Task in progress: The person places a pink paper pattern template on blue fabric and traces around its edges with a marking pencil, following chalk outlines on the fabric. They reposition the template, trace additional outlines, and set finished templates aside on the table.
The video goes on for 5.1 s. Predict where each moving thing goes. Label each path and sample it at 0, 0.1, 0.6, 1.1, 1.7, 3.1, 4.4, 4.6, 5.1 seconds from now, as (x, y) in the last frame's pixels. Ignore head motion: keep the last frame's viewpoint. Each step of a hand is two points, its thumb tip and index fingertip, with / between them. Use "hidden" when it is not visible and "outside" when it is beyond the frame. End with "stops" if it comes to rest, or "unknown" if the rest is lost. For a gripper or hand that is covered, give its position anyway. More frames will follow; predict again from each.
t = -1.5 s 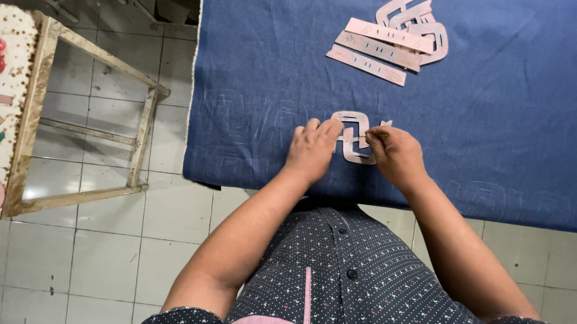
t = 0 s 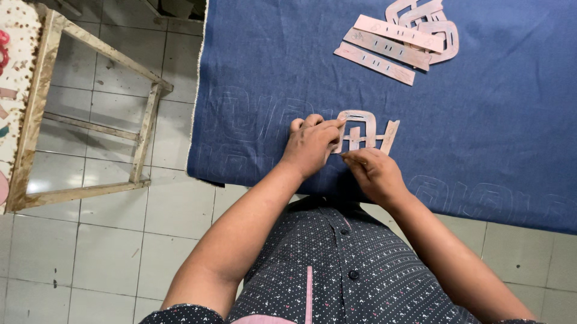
small marking pencil: (343, 155) (339, 156) (357, 132) (359, 128) (365, 139) (396, 119) (390, 159) (367, 167) (359, 156)
left hand: (334, 147)/(336, 141) (334, 146)/(337, 140) (336, 144)/(341, 135) (342, 148)/(348, 135) (352, 146)/(355, 132) (355, 152)/(369, 136) (357, 158)/(356, 143) (354, 158)/(354, 144) (335, 146)/(353, 127)
right hand: (347, 162)/(345, 157) (343, 164)/(340, 159) (358, 136)/(360, 133) (362, 130)/(362, 126) (371, 143)/(371, 140) (398, 119)/(399, 116) (391, 165)/(393, 162) (372, 176)/(371, 171) (360, 162)/(360, 158)

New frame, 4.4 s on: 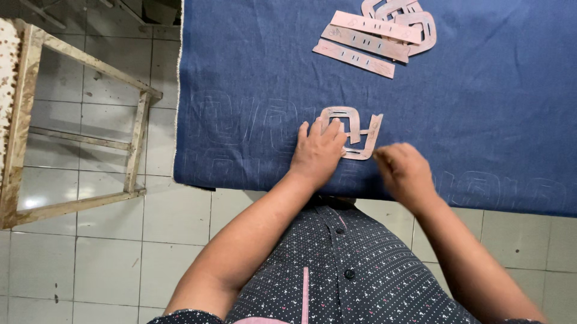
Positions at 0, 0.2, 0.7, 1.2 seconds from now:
small marking pencil: (375, 152) (353, 161) (345, 151) (360, 153)
left hand: (344, 153)/(342, 138) (341, 153)/(340, 139) (321, 142)/(337, 123) (327, 142)/(339, 130)
right hand: (377, 157)/(378, 154) (359, 170)/(357, 165) (346, 157)/(345, 153) (363, 158)/(364, 155)

